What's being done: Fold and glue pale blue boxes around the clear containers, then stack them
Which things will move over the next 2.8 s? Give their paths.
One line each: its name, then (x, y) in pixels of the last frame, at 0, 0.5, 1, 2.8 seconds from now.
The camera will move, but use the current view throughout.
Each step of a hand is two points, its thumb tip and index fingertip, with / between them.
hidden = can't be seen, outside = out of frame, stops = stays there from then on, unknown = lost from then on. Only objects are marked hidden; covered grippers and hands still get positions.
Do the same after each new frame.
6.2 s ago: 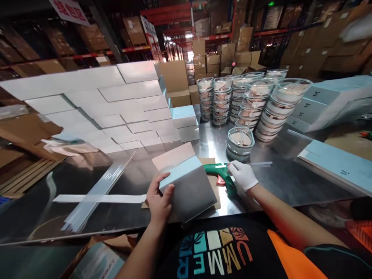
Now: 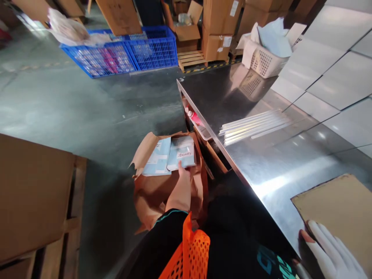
banded bundle of flat pale blue boxes: hidden hidden (170, 174) (252, 192)
right hand: (297, 252)/(299, 230) (298, 252)/(294, 230) (305, 273)/(302, 242) (334, 276)/(317, 241)

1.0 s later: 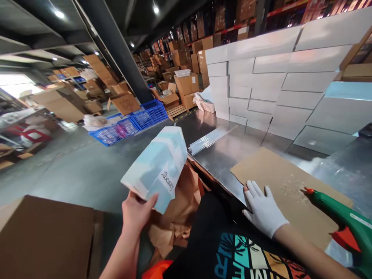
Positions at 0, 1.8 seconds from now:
banded bundle of flat pale blue boxes: (157, 167) (207, 171)
left hand: (155, 192)/(145, 189) (193, 181)/(192, 177)
right hand: (247, 205)/(242, 189) (254, 196)/(250, 186)

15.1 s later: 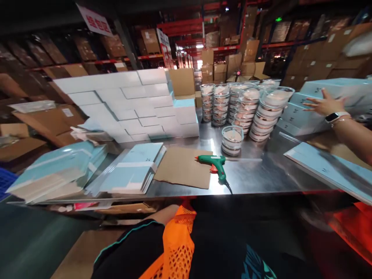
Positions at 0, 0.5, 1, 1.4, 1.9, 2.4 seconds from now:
green hot glue gun: (215, 164) (217, 159) (218, 153) (215, 157) stops
brown cardboard work mat: (185, 167) (190, 165) (204, 170) stops
right hand: (328, 100)/(328, 107) (218, 174)/(218, 171) (217, 163)/(218, 159) (214, 168)/(219, 163) stops

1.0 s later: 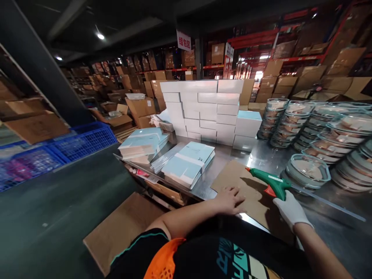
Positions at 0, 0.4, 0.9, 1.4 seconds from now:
left hand: (246, 214)/(246, 199) (203, 159)/(202, 157) (195, 160)/(191, 166) (203, 184)/(188, 185)
right hand: (275, 197)/(274, 192) (270, 202)/(276, 198) (270, 204)/(276, 201) (273, 204)/(277, 200)

